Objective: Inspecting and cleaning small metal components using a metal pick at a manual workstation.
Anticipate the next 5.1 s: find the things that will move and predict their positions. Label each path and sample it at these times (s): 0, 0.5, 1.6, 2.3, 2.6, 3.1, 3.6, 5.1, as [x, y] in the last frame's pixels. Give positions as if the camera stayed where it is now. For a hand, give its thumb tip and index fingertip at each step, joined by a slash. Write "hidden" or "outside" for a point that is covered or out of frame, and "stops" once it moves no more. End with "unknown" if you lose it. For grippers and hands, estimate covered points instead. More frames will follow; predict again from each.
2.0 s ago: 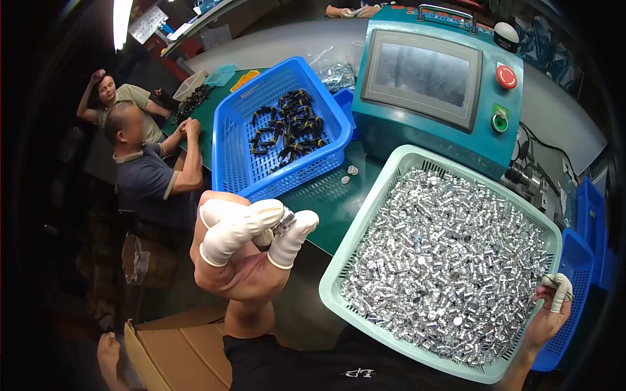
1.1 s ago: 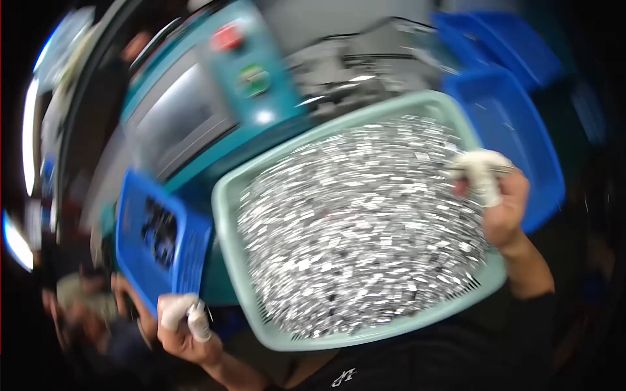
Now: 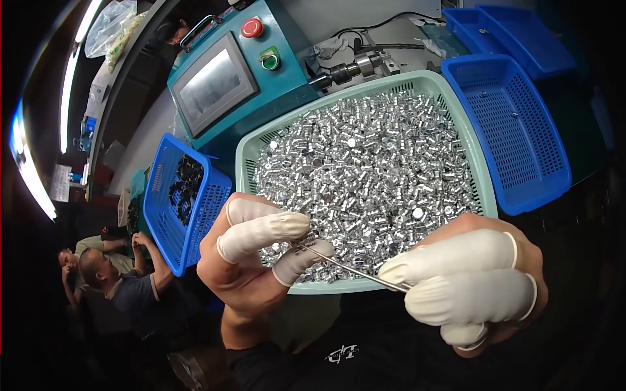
thin metal pick: [391, 285] [349, 305] [454, 267] [475, 181] [465, 205] [339, 260] [233, 237] [252, 263]
small silver metal component: [301, 240] [287, 250] [274, 242] [326, 196] [324, 223] [295, 253] [255, 241] [254, 253]
left hand: [334, 253]/[299, 223] [308, 255]/[282, 237] [283, 249]/[268, 237] [336, 206]/[330, 187] [333, 233]/[325, 212] [300, 262]/[285, 247] [263, 248]/[248, 235] [271, 260]/[246, 243]
right hand: [407, 306]/[409, 277] [360, 337]/[344, 297] [498, 324]/[480, 253] [500, 190]/[477, 182] [491, 194]/[463, 198] [358, 261]/[343, 251] [227, 238]/[244, 236] [252, 283]/[247, 260]

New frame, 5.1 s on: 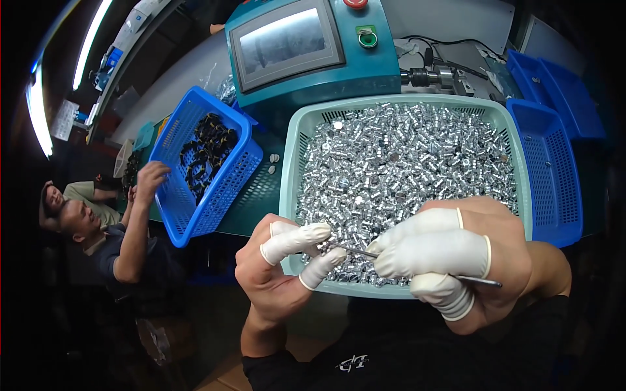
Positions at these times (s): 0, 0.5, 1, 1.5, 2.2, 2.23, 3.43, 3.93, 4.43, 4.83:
thin metal pick: [406, 263] [373, 280] [351, 276] [361, 278] [491, 278] [506, 272] [547, 250] [533, 240] [543, 238] [538, 208]
small silver metal component: [328, 243] [313, 247] [305, 245] [308, 244] [335, 244] [345, 241] hidden hidden hidden hidden
left hand: [343, 255]/[326, 229] [330, 257]/[312, 233] [319, 254]/[302, 232] [321, 254]/[305, 231] [345, 246]/[325, 229] [358, 245]/[339, 228] [381, 300]/[381, 105] [179, 357]/[167, 286] [311, 296]/[317, 295] [289, 330]/[306, 311]
right hand: [406, 290]/[391, 258] [383, 305]/[366, 275] [355, 305]/[345, 278] [356, 294]/[346, 272] [518, 316]/[505, 262] [534, 310]/[519, 261] [572, 263]/[553, 244] [573, 268]/[551, 237] [576, 260]/[554, 230] [564, 198]/[538, 202]

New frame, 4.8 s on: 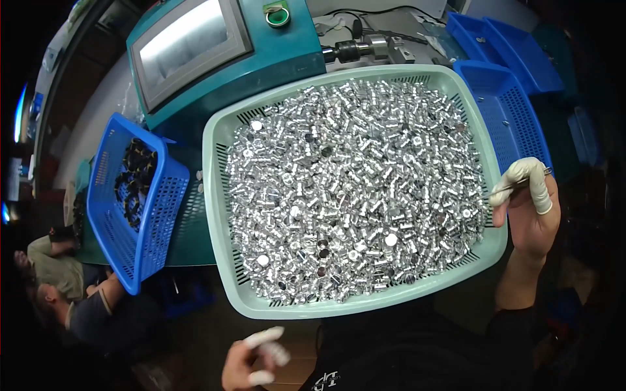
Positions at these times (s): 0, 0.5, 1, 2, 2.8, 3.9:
thin metal pick: [514, 183] [501, 197] [489, 203] [411, 296] [416, 301] [375, 330]
small silver metal component: hidden hidden [322, 161] [299, 250] [323, 256] [317, 291]
left hand: [265, 362]/[277, 334] [314, 170]/[309, 154] [319, 171]/[318, 155] [305, 275]/[289, 218] [330, 287]/[313, 243] [328, 299]/[310, 283]
right hand: [544, 168]/[512, 176] [518, 186]/[490, 195] [512, 188]/[485, 198] [438, 353]/[427, 286] [430, 355]/[413, 305] [400, 361]/[365, 314]

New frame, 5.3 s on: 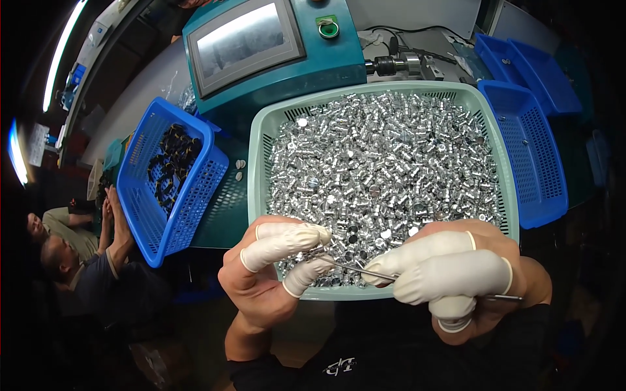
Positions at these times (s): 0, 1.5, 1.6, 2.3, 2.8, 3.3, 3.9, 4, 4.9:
thin metal pick: [416, 283] [401, 232] [413, 232] [489, 247] [519, 231] [536, 216] [442, 374] outside [244, 383]
small silver metal component: [321, 248] [350, 248] [355, 251] [442, 245] [491, 235] [448, 241] [301, 353] [279, 361] [225, 345]
left hand: [334, 266]/[315, 237] [351, 263]/[342, 238] [354, 264]/[345, 241] [437, 258]/[440, 232] [480, 248]/[485, 220] [449, 257]/[449, 236] [324, 361]/[295, 353] [304, 368]/[270, 358] [246, 350]/[216, 340]
right hand: [416, 300]/[407, 287] [439, 228]/[409, 225] [448, 223]/[414, 223] [519, 267]/[496, 238] [538, 238]/[520, 222] [556, 220]/[532, 212] outside/[453, 361] outside outside/[241, 384]

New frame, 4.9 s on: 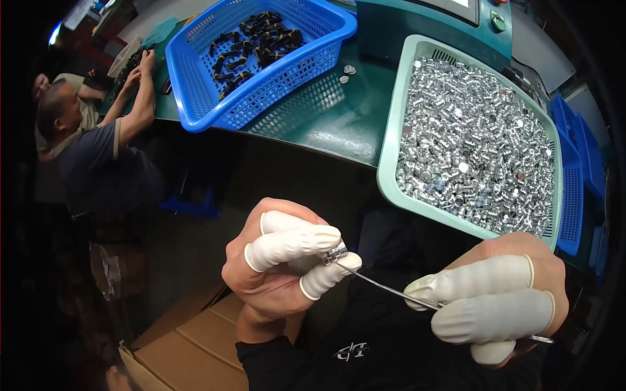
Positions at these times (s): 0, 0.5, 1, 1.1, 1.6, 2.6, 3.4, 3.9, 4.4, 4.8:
thin metal pick: [435, 308] [449, 291] [498, 250] [512, 232] [527, 225] [559, 263] [530, 260] [525, 262] [519, 265] [514, 254]
small silver metal component: [335, 253] [347, 238] [427, 213] [437, 200] [478, 204] [496, 217] [463, 212] [350, 176] [424, 204] [439, 207]
left hand: [365, 267]/[331, 239] [373, 248]/[350, 226] [418, 207]/[435, 185] [431, 202]/[443, 179] [480, 230]/[478, 195] [493, 217]/[511, 203] [453, 209]/[479, 201] [351, 177]/[359, 164] [431, 201]/[434, 186] [443, 206]/[449, 189]
right hand: [441, 324]/[447, 306] [450, 315]/[450, 287] [489, 259]/[485, 233] [508, 244]/[499, 221] [548, 231]/[524, 220] [554, 290]/[563, 264] [526, 270]/[528, 252] [526, 285]/[537, 262] [511, 289]/[527, 262] [509, 282]/[516, 246]

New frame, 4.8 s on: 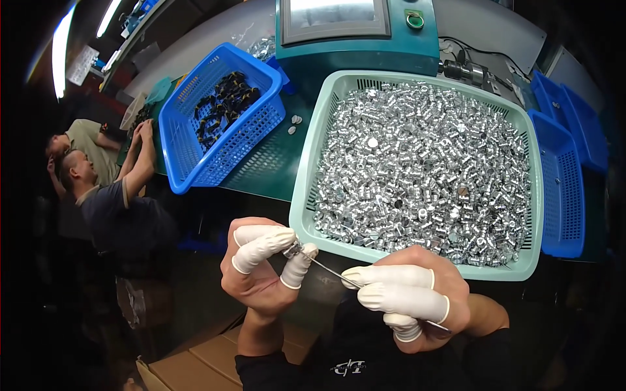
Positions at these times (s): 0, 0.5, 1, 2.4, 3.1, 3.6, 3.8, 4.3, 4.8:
thin metal pick: [370, 292] [385, 282] [404, 283] [402, 282] [343, 284] [327, 260] [331, 259] [337, 251] [351, 263]
small silver metal component: [293, 248] [311, 248] [317, 251] [286, 237] [280, 245] [296, 239] [304, 240] [308, 232] [257, 229]
left hand: [314, 245]/[290, 234] [327, 241]/[314, 233] [334, 249]/[319, 240] [307, 239]/[284, 225] [306, 244]/[280, 233] [304, 240]/[291, 229] [307, 236]/[297, 233] [310, 229]/[299, 226] [270, 225]/[254, 219]
right hand: [374, 319]/[360, 285] [394, 302]/[382, 281] [400, 295]/[398, 273] [411, 309]/[401, 284] [350, 304]/[338, 281] [319, 268]/[315, 254] [328, 266]/[320, 251] [332, 258]/[324, 246] [353, 281]/[346, 263]

